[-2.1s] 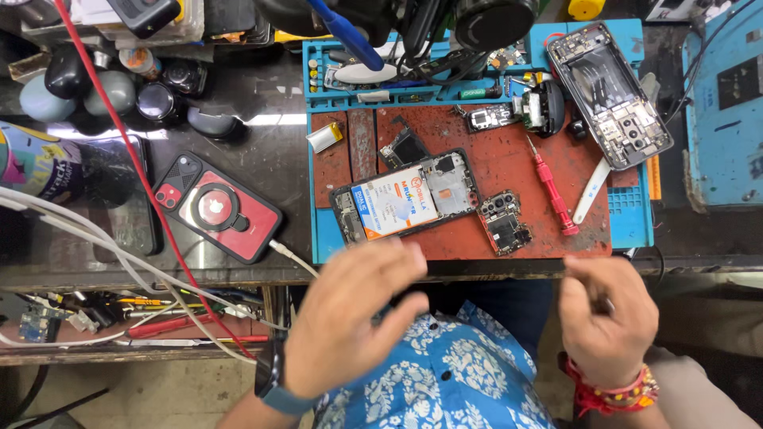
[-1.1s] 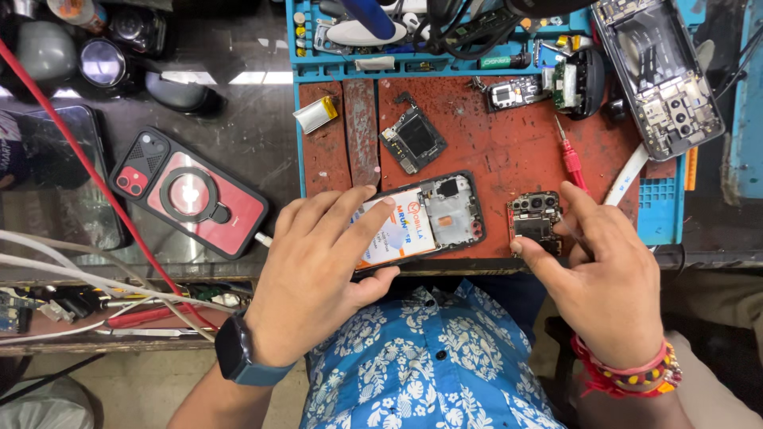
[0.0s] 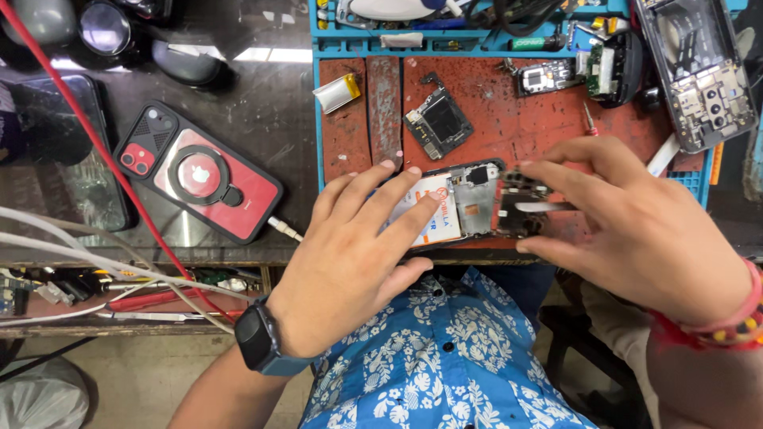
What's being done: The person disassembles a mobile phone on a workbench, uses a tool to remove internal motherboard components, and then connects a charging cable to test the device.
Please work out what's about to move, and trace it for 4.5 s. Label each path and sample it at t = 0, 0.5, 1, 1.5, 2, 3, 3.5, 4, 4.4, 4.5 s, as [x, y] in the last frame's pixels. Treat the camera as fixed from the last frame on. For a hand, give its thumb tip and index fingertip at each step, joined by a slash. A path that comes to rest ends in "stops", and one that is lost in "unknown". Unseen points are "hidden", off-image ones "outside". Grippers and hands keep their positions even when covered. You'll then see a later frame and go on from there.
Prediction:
opened blue smartphone with battery: [429, 211] [427, 209] [429, 211] [454, 229] [439, 312] [447, 315] [450, 317] [446, 313] [450, 326] [451, 326]
phone motherboard with cameras: [522, 205] [484, 201] [478, 194] [500, 203] [461, 269] [462, 281] [466, 284] [543, 260] [470, 307] [467, 305]
metal tweezers: [542, 207] [487, 197] [504, 197] [591, 195] [528, 249] [540, 306] [547, 337] [666, 292] [562, 341] [542, 330]
left hand: [424, 270]/[434, 200] [420, 264]/[432, 204] [427, 264]/[437, 193] [458, 286]/[458, 223] [441, 297]/[465, 258] [449, 307]/[457, 281] [446, 314]/[456, 275] [449, 302]/[458, 282] [444, 314]/[458, 271] [444, 315]/[459, 270]
right hand: [531, 247]/[532, 166] [505, 239]/[483, 168] [503, 243]/[487, 163] [534, 214]/[517, 182] [495, 270]/[467, 241] [499, 296]/[512, 270] [514, 296]/[530, 285] [593, 268]/[604, 250] [512, 302]/[513, 284] [493, 302]/[496, 276]

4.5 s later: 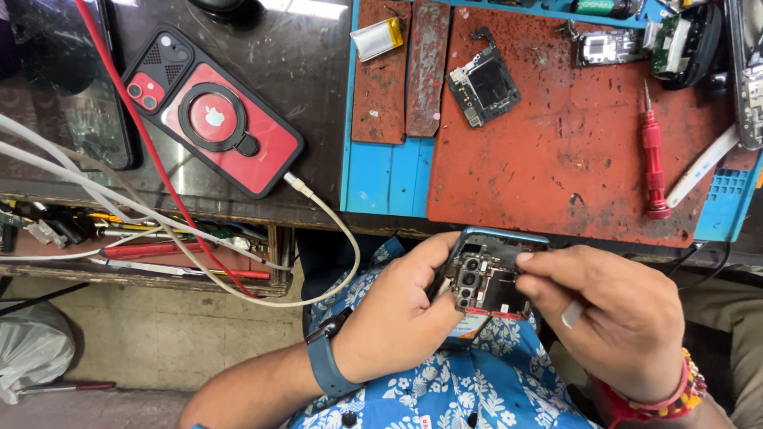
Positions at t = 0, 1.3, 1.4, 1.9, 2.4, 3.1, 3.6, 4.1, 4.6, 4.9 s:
opened blue smartphone with battery: [479, 304] [468, 312] [469, 315] [472, 289] stops
phone motherboard with cameras: [494, 284] [486, 279] [493, 281] [486, 252] stops
metal tweezers: [573, 315] [562, 341] [564, 344] [543, 322] [546, 317] [577, 245] [571, 246] [594, 252] [560, 290] [550, 312]
right hand: [522, 283]/[529, 256] [500, 313]/[508, 306] [504, 309]/[511, 312] [495, 282]/[497, 276] [496, 284]/[506, 254] [505, 283]/[514, 234] [496, 280]/[509, 240] [524, 286]/[512, 234] [508, 295]/[518, 237] [508, 284]/[520, 244]

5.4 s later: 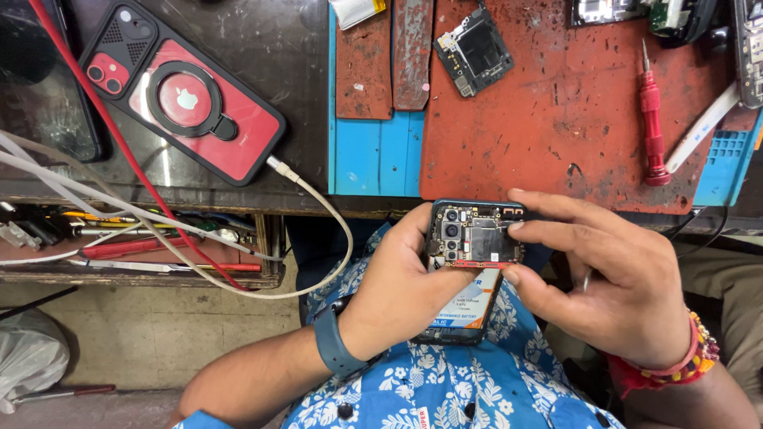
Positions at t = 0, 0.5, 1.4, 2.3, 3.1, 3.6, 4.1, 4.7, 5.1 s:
metal tweezers: [587, 280] [582, 269] [617, 263] [618, 292] [621, 288] [624, 284] [626, 297] [592, 287] [619, 253]
left hand: [482, 264]/[476, 224] [487, 270]/[477, 234] [468, 271]/[468, 221] [468, 270]/[469, 215] [469, 272]/[471, 217] [470, 274]/[469, 222] [474, 273]/[472, 224] [472, 271]/[471, 219] [473, 279]/[471, 226]
right hand: [514, 274]/[522, 228] [511, 275]/[520, 240] [682, 236]/[611, 267] [573, 296]/[593, 294] [582, 298]/[604, 298] [587, 294]/[606, 290] [587, 300]/[601, 300] [576, 301]/[608, 296] [633, 227]/[614, 221]

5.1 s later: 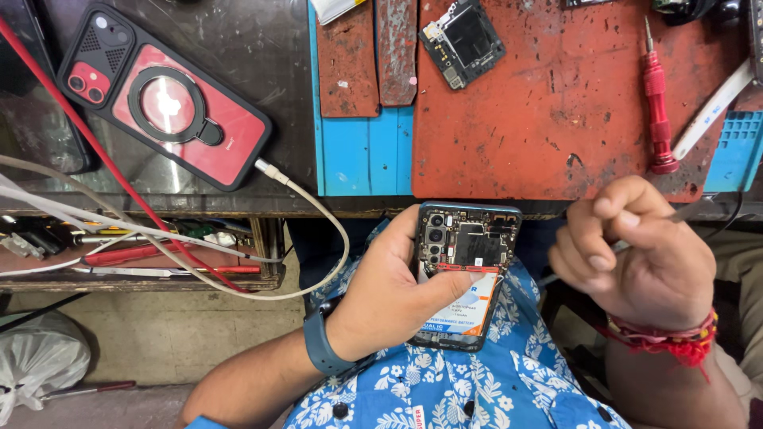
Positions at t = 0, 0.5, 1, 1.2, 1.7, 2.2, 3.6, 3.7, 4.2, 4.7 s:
opened blue smartphone with battery: [461, 275] [462, 278] [484, 292] [488, 295] [491, 292] [482, 293] [509, 318] [506, 315] [507, 318] [501, 319]
phone motherboard with cameras: [470, 241] [472, 244] [496, 261] [496, 262] [497, 258] [490, 257] [513, 286] [512, 285] [516, 297] [505, 309]
metal tweezers: [620, 247] [672, 246] [592, 251] [588, 249] [586, 240] [580, 242] [634, 275] [639, 286] [651, 325] [649, 335]
left hand: [468, 278]/[465, 222] [469, 282]/[469, 225] [492, 291]/[488, 244] [492, 295]/[490, 249] [486, 305]/[486, 253] [472, 276]/[485, 257] [491, 348]/[488, 265] [492, 335]/[490, 268] [495, 323]/[489, 298] [485, 332]/[478, 309]
right hand: [635, 219]/[613, 214] [616, 246]/[573, 218] [515, 281]/[516, 219] [516, 276]/[516, 224] [514, 265]/[516, 226] [507, 270]/[510, 230] [558, 268]/[539, 259] [558, 275]/[545, 264] [559, 297]/[554, 275] [555, 305]/[546, 278]

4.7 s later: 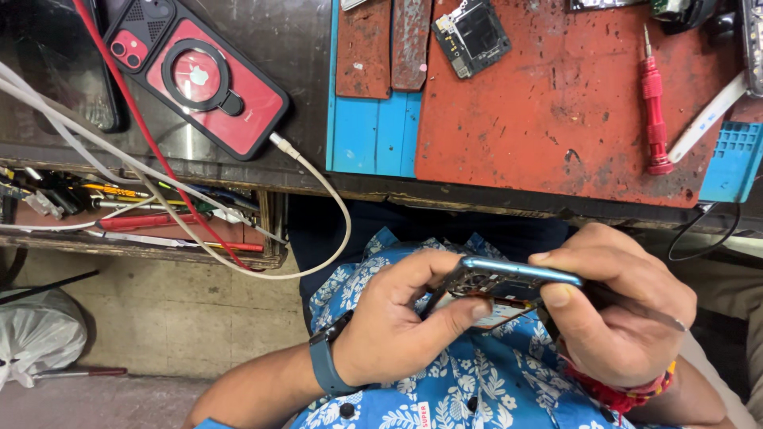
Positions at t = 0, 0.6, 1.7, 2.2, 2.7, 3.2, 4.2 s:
opened blue smartphone with battery: [498, 294] [506, 301] [496, 293] [482, 277] [495, 284] [488, 281] [501, 300]
phone motherboard with cameras: [503, 285] [509, 294] [503, 285] [485, 259] [499, 275] [496, 264] [503, 300]
metal tweezers: [644, 312] [664, 334] [649, 318] [586, 288] [592, 295] [573, 281] [585, 314]
left hand: [482, 307]/[476, 284] [486, 311]/[483, 299] [498, 309]/[483, 285] [481, 286]/[467, 260] [492, 306]/[478, 269] [473, 306]/[479, 261] [486, 323]/[491, 298]
right hand: [553, 282]/[546, 256] [555, 306]/[555, 274] [546, 292]/[541, 260] [519, 313]/[518, 249] [517, 290]/[521, 280] [511, 284]/[509, 269] [520, 308]/[519, 290]

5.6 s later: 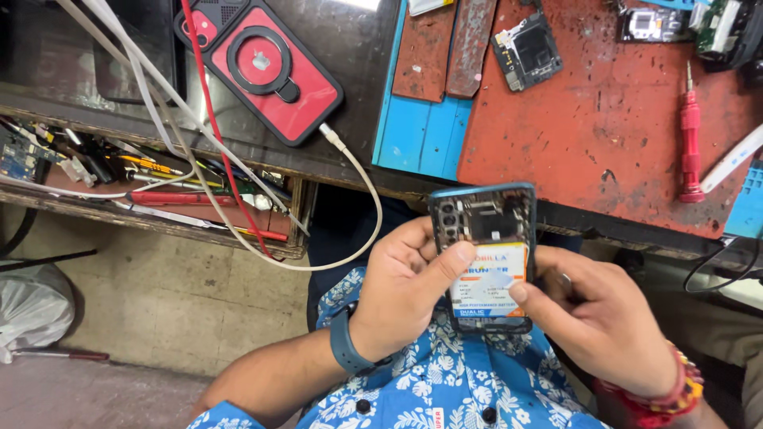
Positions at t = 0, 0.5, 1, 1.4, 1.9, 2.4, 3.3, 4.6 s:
opened blue smartphone with battery: [485, 259] [454, 263] [391, 263] [288, 225] [349, 261] [183, 197] [330, 151] [375, 143]
phone motherboard with cameras: [483, 219] [448, 224] [376, 223] [241, 178] [333, 212] [37, 127] [247, 84] [304, 76]
metal tweezers: [564, 284] [629, 178] [657, 94] stops
white charging cable: [227, 140] [227, 140] [227, 140] outside [93, 33] [389, 235] [421, 244] [456, 234]
left hand: [463, 248]/[476, 234] [437, 254]/[446, 234] [372, 253]/[376, 227] [254, 221]/[245, 182] [323, 250]/[331, 206] [86, 197]/[70, 136] [259, 135]/[255, 84] [314, 132]/[315, 82]
right hand: [519, 294]/[510, 257] [573, 196]/[606, 162] [455, 155]/[461, 123] [313, 195]/[270, 167] [396, 212]/[324, 123] [517, 297]/[487, 264] [463, 250]/[452, 279] [467, 245]/[467, 278]

